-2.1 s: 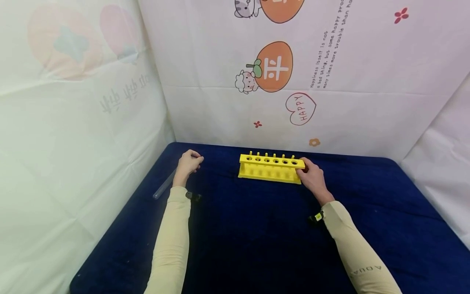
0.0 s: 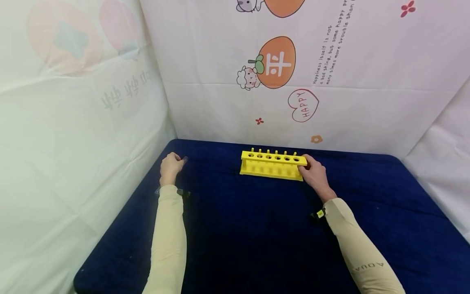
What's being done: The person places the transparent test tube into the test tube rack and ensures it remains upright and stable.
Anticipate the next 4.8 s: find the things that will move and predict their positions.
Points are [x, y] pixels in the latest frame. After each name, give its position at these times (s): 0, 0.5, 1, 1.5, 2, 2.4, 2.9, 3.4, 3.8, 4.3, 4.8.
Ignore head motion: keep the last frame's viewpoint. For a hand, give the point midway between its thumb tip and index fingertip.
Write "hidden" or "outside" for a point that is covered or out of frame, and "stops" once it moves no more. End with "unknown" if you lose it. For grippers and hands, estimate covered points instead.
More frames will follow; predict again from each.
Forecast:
transparent test tube: [171, 176] [171, 176] [172, 175] [172, 175] [173, 173] [175, 169] [180, 164] [181, 160] [182, 159] [183, 156] [185, 153]
left hand: [186, 160] [183, 167] [183, 170] [182, 171] [183, 169] [185, 166] [186, 157] [187, 152] [187, 150] [189, 147] [190, 143]

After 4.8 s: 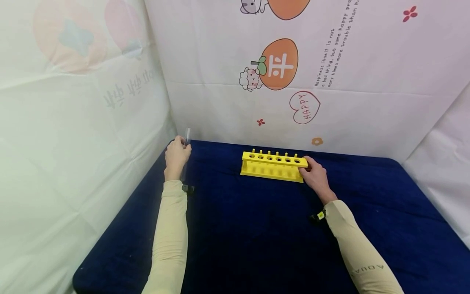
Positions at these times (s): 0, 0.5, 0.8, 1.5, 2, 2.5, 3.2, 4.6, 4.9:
transparent test tube: [186, 153] [189, 150] [190, 147] [196, 141] [200, 138] [205, 136] [216, 136] [225, 135] [227, 135]
left hand: [192, 143] [194, 138] [193, 135] [199, 130] [201, 127] [205, 125] [218, 125] [227, 126] [229, 126]

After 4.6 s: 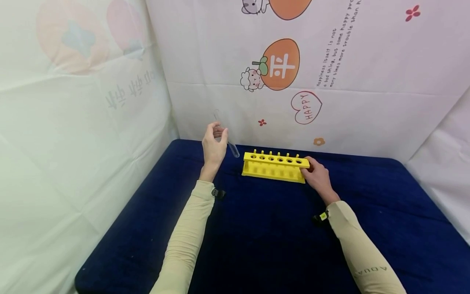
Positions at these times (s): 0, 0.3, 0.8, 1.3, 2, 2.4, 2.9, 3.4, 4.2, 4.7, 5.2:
transparent test tube: [226, 136] [228, 136] [233, 136] [237, 136] [240, 137] [242, 137] [246, 137] [248, 138] [251, 140] stops
left hand: [228, 126] [231, 127] [236, 128] [240, 129] [243, 128] [245, 128] [250, 128] [252, 129] [256, 131] [259, 132] [259, 134]

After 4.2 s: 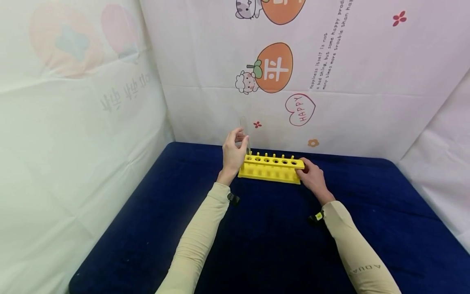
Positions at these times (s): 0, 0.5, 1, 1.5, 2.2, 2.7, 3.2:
transparent test tube: [246, 141] [248, 142] [248, 143] [248, 146] [248, 150] stops
left hand: [251, 133] [254, 134] [254, 135] [255, 138] [256, 141] stops

